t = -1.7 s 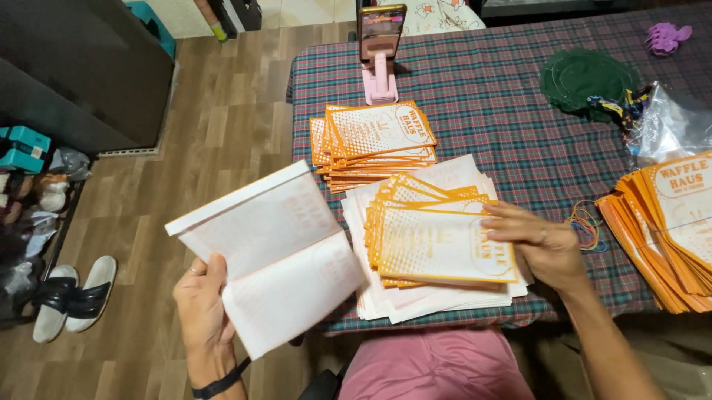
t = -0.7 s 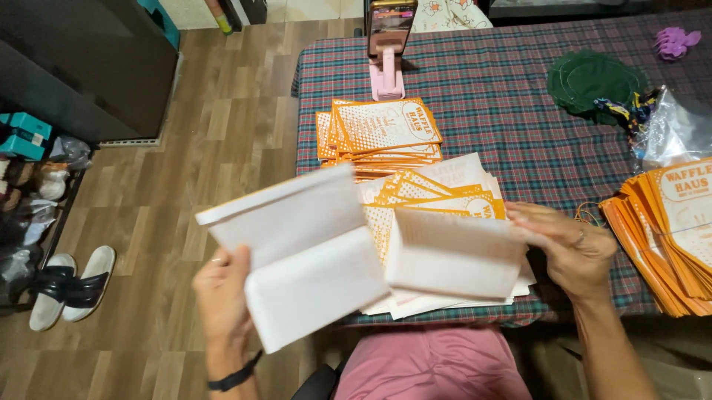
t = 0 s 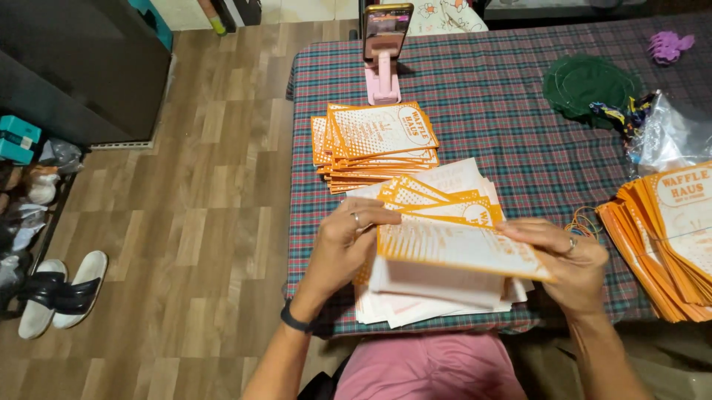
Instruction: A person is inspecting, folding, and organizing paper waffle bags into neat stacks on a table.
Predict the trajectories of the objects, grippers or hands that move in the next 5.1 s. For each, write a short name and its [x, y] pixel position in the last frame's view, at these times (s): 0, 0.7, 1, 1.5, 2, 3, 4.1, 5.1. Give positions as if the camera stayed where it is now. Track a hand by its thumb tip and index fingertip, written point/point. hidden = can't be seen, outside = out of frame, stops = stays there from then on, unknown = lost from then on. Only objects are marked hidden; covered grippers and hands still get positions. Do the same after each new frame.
orange and white waffle bag: [451, 253] [435, 250] [435, 250] hidden hidden hidden hidden hidden
orange and white waffle bag: [382, 130] [382, 130] [383, 131] [444, 239] [441, 254] [413, 284] [409, 288] [407, 295]
left hand: [377, 226]/[397, 221] [364, 149]/[350, 151] [343, 129]/[334, 141] [349, 194]/[362, 189] [358, 243]/[361, 255] [343, 263]/[350, 263] [342, 266]/[348, 264] [338, 264]/[343, 268]
right hand: [516, 251]/[513, 232] [417, 271]/[409, 225] [419, 274]/[415, 219] [525, 205]/[530, 173] [507, 233]/[512, 215] [466, 265]/[477, 242] [469, 262]/[480, 248] [467, 278]/[477, 241]

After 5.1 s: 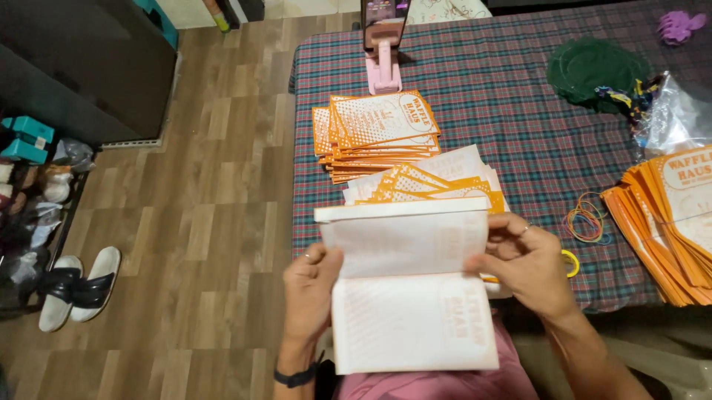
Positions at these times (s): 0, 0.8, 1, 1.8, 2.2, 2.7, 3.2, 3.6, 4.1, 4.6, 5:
orange and white waffle bag: [409, 283] [288, 254] [411, 260] [446, 242] [446, 242] [446, 242] hidden hidden hidden hidden hidden
orange and white waffle bag: [384, 118] [384, 118] [384, 118] [384, 118] [379, 131] [422, 216] [429, 239] [432, 261] [422, 258] [408, 267] [284, 268]
orange and white waffle bag: hidden hidden hidden hidden hidden hidden hidden hidden hidden [443, 259] [441, 243]
left hand: [339, 252]/[345, 255] [221, 238]/[229, 241] [336, 228]/[331, 240] [386, 224]/[399, 225] [316, 164]/[302, 136] [364, 226]/[374, 212] [365, 242]/[362, 254] [366, 242]/[372, 235] [365, 245]/[361, 260] [350, 248]/[351, 259] [227, 261]/[234, 262]
right hand: [467, 264]/[477, 228] [490, 248]/[477, 240] [511, 266]/[501, 213] [421, 159]/[411, 122] [442, 125]/[424, 127] [480, 175]/[478, 175] [486, 229]/[492, 199] [487, 237]/[496, 223] [484, 232]/[492, 207] [481, 231]/[481, 209] [486, 244]/[470, 237]

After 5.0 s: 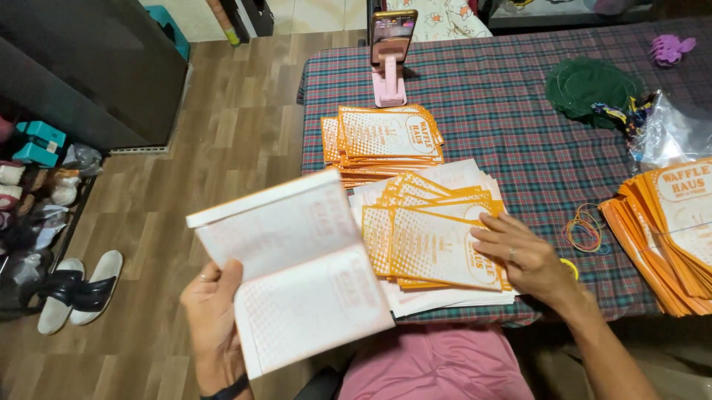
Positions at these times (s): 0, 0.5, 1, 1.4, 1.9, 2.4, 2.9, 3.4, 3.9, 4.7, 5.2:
orange and white waffle bag: [291, 270] [424, 277] [297, 271] [416, 274] [295, 259] [444, 270] [441, 249] [445, 248] hidden hidden hidden
orange and white waffle bag: [388, 132] [388, 132] [388, 132] [388, 132] [388, 132] [388, 132] [388, 132] [406, 142] [455, 265] [386, 262] [362, 284]
left hand: [238, 261]/[244, 262] [358, 259]/[365, 256] [241, 263]/[246, 259] [355, 261]/[358, 259] [241, 260]/[244, 252] [387, 249]/[390, 244] [373, 176]/[376, 157] [348, 147]/[362, 143] [376, 222]/[379, 194] [319, 239]/[325, 243] [301, 259]/[303, 269]
right hand: [489, 250]/[473, 243] [479, 256]/[486, 239] [493, 250]/[479, 244] [469, 256]/[479, 244] [513, 243]/[493, 239] [496, 254]/[505, 240] [497, 246]/[468, 243] [495, 199]/[496, 174] [506, 217]/[510, 215] [521, 226]/[525, 208] [492, 249]/[477, 234]

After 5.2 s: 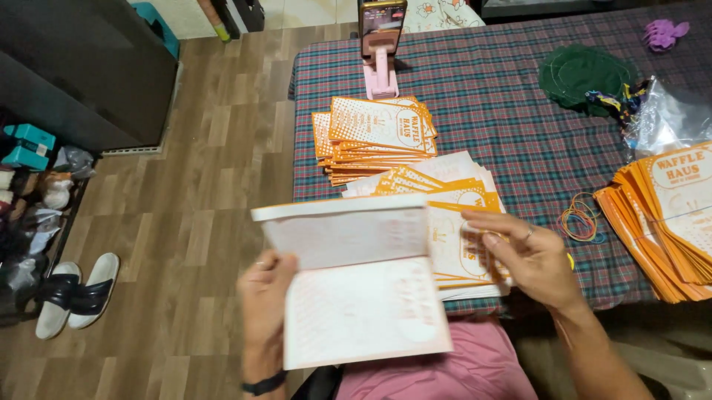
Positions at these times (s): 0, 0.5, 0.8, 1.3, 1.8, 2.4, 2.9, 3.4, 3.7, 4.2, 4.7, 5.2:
orange and white waffle bag: [356, 280] [414, 268] [420, 275] [284, 269] [414, 276] [280, 264] [416, 275] [298, 262] [308, 259] [444, 238] [419, 226] [424, 231]
orange and white waffle bag: hidden hidden hidden hidden hidden hidden hidden [472, 259] [446, 245] hidden hidden hidden
left hand: [294, 257]/[296, 267] [346, 257]/[354, 252] [347, 257]/[355, 251] [221, 268]/[230, 271] [345, 261]/[350, 259] [221, 268]/[228, 270] [354, 257]/[359, 256] [246, 258]/[249, 266] [244, 250]/[250, 242] [382, 206]/[390, 201] [355, 207]/[391, 205] [432, 257]/[423, 203]
right hand: [486, 241]/[470, 226] [483, 235]/[482, 219] [474, 247]/[480, 228] [490, 241]/[478, 233] [472, 249]/[479, 234] [523, 243]/[520, 238] [468, 248]/[475, 235] [529, 232]/[523, 221] [492, 250]/[470, 244] [498, 313]/[506, 269] [476, 283]/[464, 273] [430, 265]/[428, 214]

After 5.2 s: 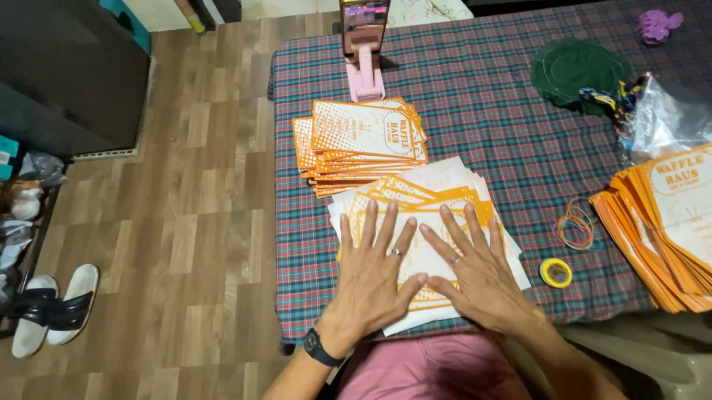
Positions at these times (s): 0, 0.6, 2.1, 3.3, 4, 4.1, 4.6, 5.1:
orange and white waffle bag: [363, 129] [363, 129] [425, 271] [374, 303] [289, 290] [260, 284] [380, 298] [409, 298]
left hand: [427, 276]/[415, 218] [412, 273]/[404, 216] [359, 257]/[364, 263] [309, 275]/[314, 273] [227, 279]/[233, 288] [196, 288]/[204, 294] [316, 275]/[319, 279] [334, 278]/[341, 271]
right hand: [424, 282]/[421, 228] [424, 183]/[445, 199] [491, 246]/[500, 196] [472, 268]/[464, 239] [511, 237]/[506, 231] [500, 263]/[485, 250] [467, 264]/[461, 238] [472, 258]/[477, 228]

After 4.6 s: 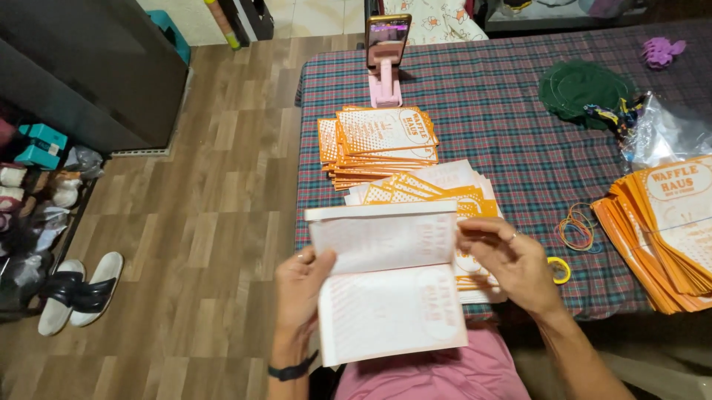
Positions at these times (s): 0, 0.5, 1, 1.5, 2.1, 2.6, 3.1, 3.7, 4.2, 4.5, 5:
orange and white waffle bag: [389, 278] [415, 281] [302, 278] [413, 279] [318, 270] [443, 246] [427, 238] [427, 238] hidden hidden hidden
orange and white waffle bag: [385, 130] [385, 130] [385, 130] [385, 130] [385, 130] [385, 130] [385, 130] [388, 116] [433, 234] [428, 251] [380, 257]
left hand: [333, 254]/[335, 258] [348, 256]/[355, 252] [248, 264]/[254, 261] [352, 255]/[358, 253] [263, 257]/[268, 248] [368, 224]/[383, 217] [356, 160]/[357, 133] [322, 129]/[328, 129] [338, 205]/[353, 180] [361, 224]/[365, 225] [295, 239]/[297, 238]
right hand: [470, 250]/[465, 226] [476, 248]/[482, 223] [484, 242]/[476, 243] [472, 252]/[475, 233] [473, 243]/[464, 237] [495, 233]/[490, 222] [426, 266]/[417, 227] [449, 236]/[448, 199] [485, 216]/[492, 203] [487, 220]/[495, 204] [496, 225]/[496, 212]

